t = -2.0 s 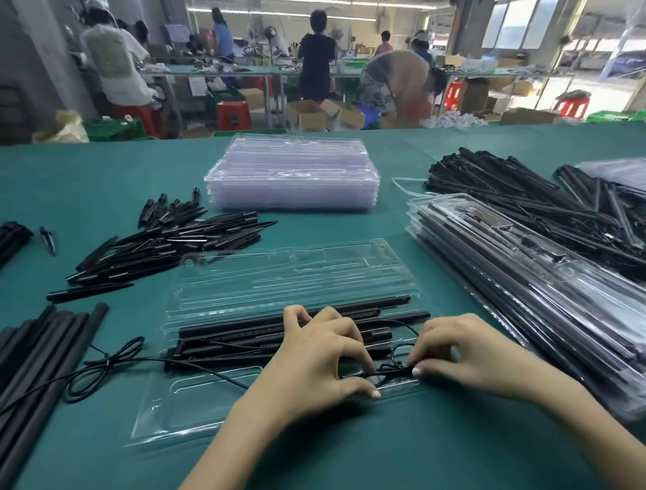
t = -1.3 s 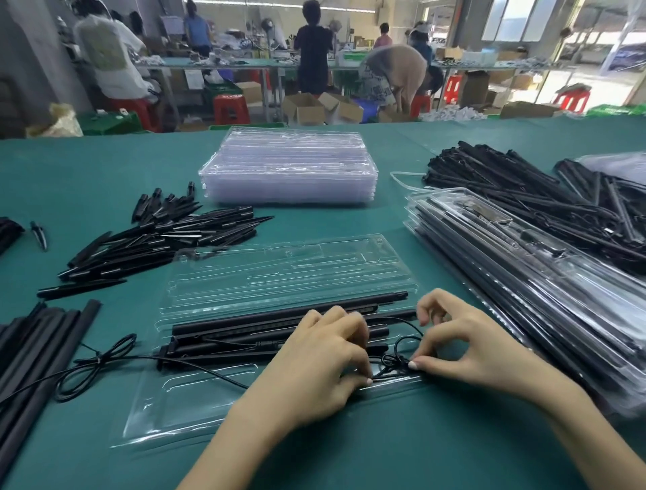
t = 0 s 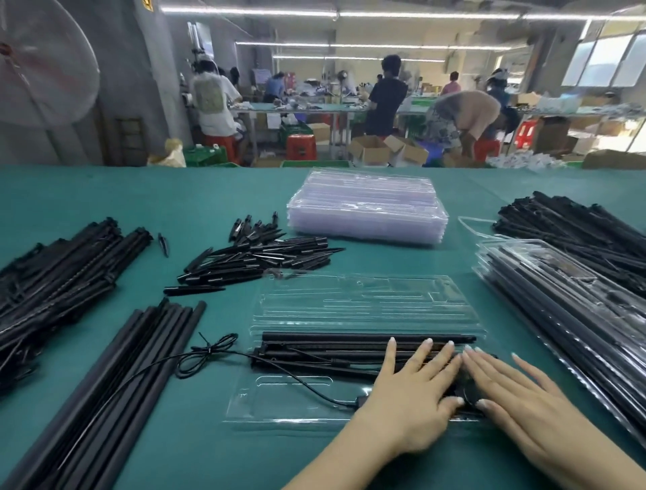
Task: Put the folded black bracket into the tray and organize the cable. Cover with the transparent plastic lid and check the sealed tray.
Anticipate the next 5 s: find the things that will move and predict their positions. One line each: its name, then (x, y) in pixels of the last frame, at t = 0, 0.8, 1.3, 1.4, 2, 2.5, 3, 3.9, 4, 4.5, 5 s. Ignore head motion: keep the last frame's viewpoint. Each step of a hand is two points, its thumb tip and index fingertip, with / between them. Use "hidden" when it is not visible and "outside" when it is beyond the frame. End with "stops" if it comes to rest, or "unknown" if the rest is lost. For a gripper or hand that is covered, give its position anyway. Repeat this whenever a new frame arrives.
clear plastic clamshell tray with hinged lid: (358, 343) (358, 343) (358, 343) (358, 343) (358, 343) (364, 341) (382, 330) (384, 363) (386, 362) (369, 375) (372, 378)
black cable with inline controller: (361, 403) (379, 405) (378, 406) (378, 406) (378, 404) (378, 406) (378, 408) (376, 407) (376, 407) (279, 393) (279, 393)
left hand: (458, 391)/(460, 346) (215, 356)/(227, 322) (177, 366)/(214, 355) (172, 390)/(211, 375) (168, 388)/(185, 387) (330, 281)/(337, 265) (372, 226)/(358, 242) (405, 300)/(395, 320) (406, 302)/(396, 318) (410, 394)/(431, 365) (416, 402)/(428, 366)
right hand: (475, 386)/(463, 364) (481, 403)/(475, 401) (488, 411)/(467, 400) (478, 411)/(467, 400) (485, 418)/(479, 401) (475, 414)/(479, 403) (474, 410)/(478, 398) (472, 410)/(460, 390) (474, 410)/(453, 369) (517, 414)/(485, 383) (542, 440)/(529, 393)

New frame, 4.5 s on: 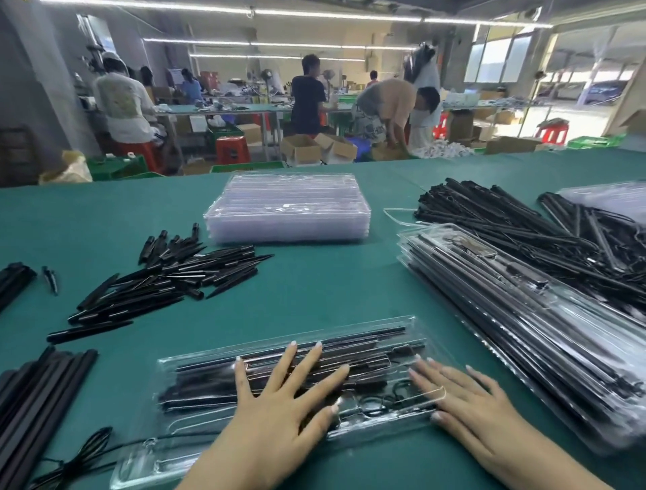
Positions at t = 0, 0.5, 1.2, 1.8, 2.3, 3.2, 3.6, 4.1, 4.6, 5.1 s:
left hand: (338, 404)/(355, 368) (342, 412)/(356, 368) (378, 399)/(406, 374) (379, 396)/(406, 367) (378, 399)/(409, 374) (379, 404)/(407, 377) (380, 404)/(409, 381) (378, 406)/(407, 380) (379, 408)/(410, 389) (440, 350)/(433, 315)
right hand: (437, 400)/(410, 373) (458, 423)/(447, 376) (443, 387)/(458, 402) (432, 377)/(456, 406) (435, 380)/(456, 408) (439, 393)/(455, 415) (439, 391)/(458, 411) (443, 394)/(455, 406) (442, 397)/(457, 413) (435, 362)/(446, 381)

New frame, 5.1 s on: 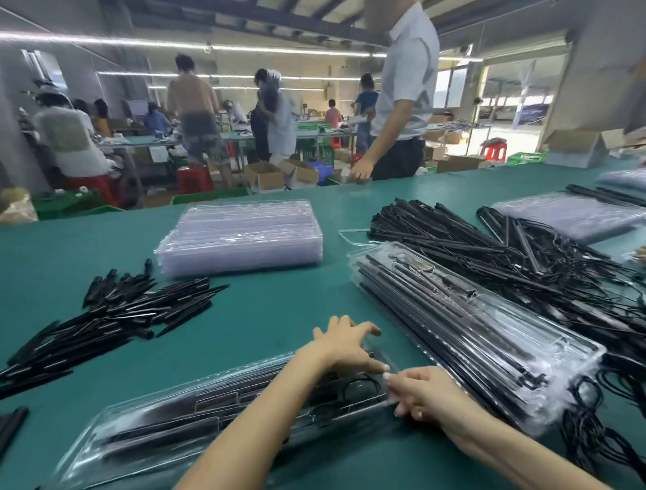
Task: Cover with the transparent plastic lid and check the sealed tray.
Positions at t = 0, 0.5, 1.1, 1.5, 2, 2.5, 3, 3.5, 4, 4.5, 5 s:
clear plastic clamshell tray with hinged lid: (237, 422) (250, 415) (248, 425) (252, 420) (256, 415) (260, 413) (254, 415) (252, 413) (258, 417) (256, 418) (249, 421)
folded black bracket: (227, 409) (227, 409) (227, 409) (227, 409) (227, 409) (227, 409) (227, 409) (227, 409) (227, 409) (227, 409) (241, 403)
left hand: (387, 364)/(381, 330) (386, 371)/(389, 364) (395, 376)/(393, 369) (392, 372)/(392, 365) (394, 377)/(392, 368) (391, 362)/(393, 366) (389, 362)/(394, 367) (381, 355)/(390, 357) (379, 359)/(392, 360) (388, 357)/(393, 355) (265, 411)/(274, 364)
right hand: (382, 377)/(391, 393) (376, 380)/(390, 398) (379, 386)/(393, 399) (380, 383)/(385, 394) (384, 393)/(399, 405) (374, 389)/(395, 407) (380, 393)/(402, 409) (376, 381)/(392, 401) (376, 385)/(397, 410) (377, 384)/(395, 411) (373, 372)/(398, 401)

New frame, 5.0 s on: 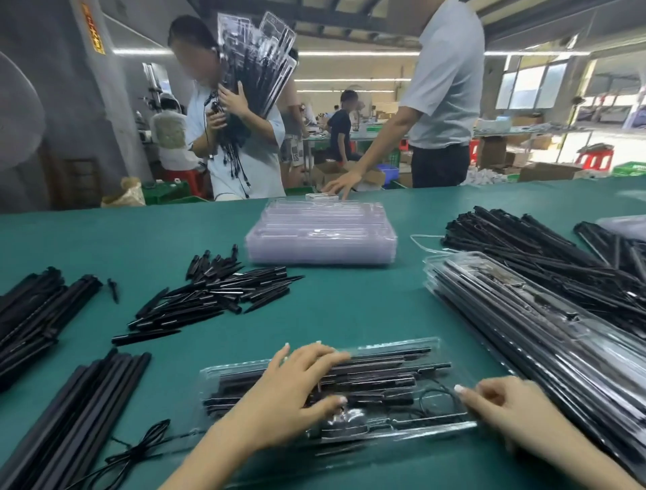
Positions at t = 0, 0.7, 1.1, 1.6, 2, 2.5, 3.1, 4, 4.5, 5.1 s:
clear plastic clamshell tray with hinged lid: (328, 402) (333, 398) (314, 389) (316, 396) (316, 396) (311, 399) (310, 403) (311, 401) stops
black cable with inline controller: (343, 428) (335, 424) (354, 379) (351, 359) (350, 357) (346, 361) (343, 359) (345, 360) (350, 362) (351, 360)
folded black bracket: (325, 384) (311, 383) (282, 379) (280, 396) (278, 393) (274, 395) (272, 398) stops
left hand: (347, 396)/(354, 355) (316, 395)/(308, 343) (335, 383)/(285, 346) (324, 379)/(283, 368) (325, 379)/(282, 372) (320, 380)/(276, 373) (316, 381)/(274, 370) (315, 376)/(271, 372) (320, 380)/(275, 380) (317, 378)/(275, 381)
right hand: (454, 381)/(480, 416) (330, 434)/(330, 441) (341, 362)/(335, 374) (331, 361)/(331, 374) (327, 363)/(331, 382) (322, 363)/(332, 384) (317, 362)/(326, 385) (323, 357)/(328, 377) (330, 370)/(336, 385) (330, 373)/(330, 378)

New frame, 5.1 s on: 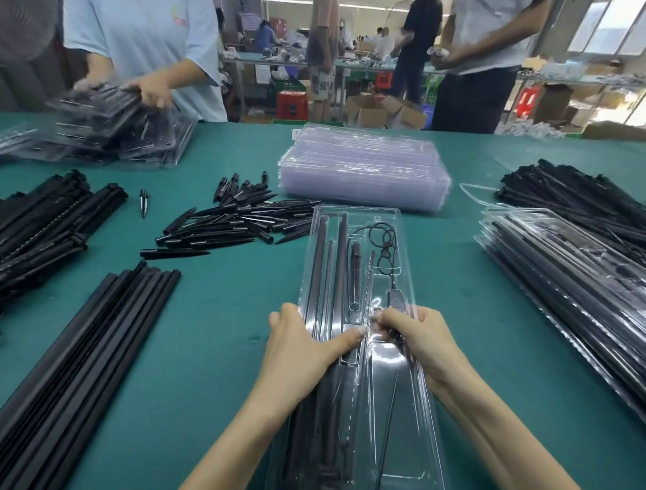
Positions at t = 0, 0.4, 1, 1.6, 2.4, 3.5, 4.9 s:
right hand: (372, 317)/(373, 322) (379, 309)/(384, 324) (382, 321)/(392, 324) (374, 317)/(376, 326) (371, 322)/(367, 327) (377, 314)/(380, 319) (379, 323)/(373, 326)

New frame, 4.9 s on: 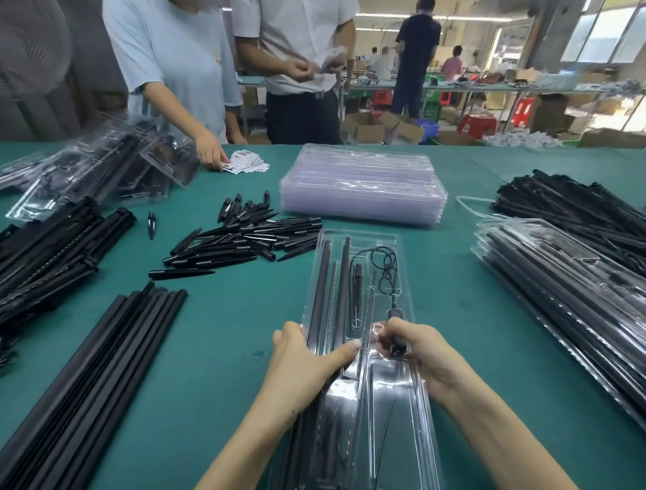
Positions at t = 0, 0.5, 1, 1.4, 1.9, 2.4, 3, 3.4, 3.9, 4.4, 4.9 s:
clear plastic clamshell tray with hinged lid: (357, 360) (356, 358) (341, 367) (339, 368) (342, 370) (341, 370) (341, 371) (341, 367) (339, 371) (330, 376) (313, 368)
black cable with inline controller: (397, 331) (395, 330) (381, 339) (381, 344) (381, 349) (382, 346) (383, 350) (381, 343) (386, 343) (385, 350) (357, 325)
folded black bracket: (329, 352) (327, 351) (314, 354) (315, 356) (315, 357) (315, 358) (315, 359) (314, 357) (307, 373) (301, 375) (284, 363)
left hand: (356, 334)/(311, 324) (354, 333)/(311, 323) (344, 337)/(300, 330) (345, 339)/(302, 337) (345, 342)/(300, 341) (345, 342)/(302, 342) (346, 341)/(302, 341) (346, 341)/(303, 337) (332, 349)/(317, 350) (334, 352)/(320, 347) (321, 337)/(294, 329)
right hand: (377, 336)/(372, 339) (375, 336)/(377, 335) (389, 319)/(381, 323) (378, 329)/(376, 329) (375, 333)/(377, 334) (380, 330)/(383, 338) (381, 331)/(376, 334) (415, 356)/(366, 335) (364, 337)/(366, 329) (367, 337)/(367, 334) (347, 395)/(342, 346)

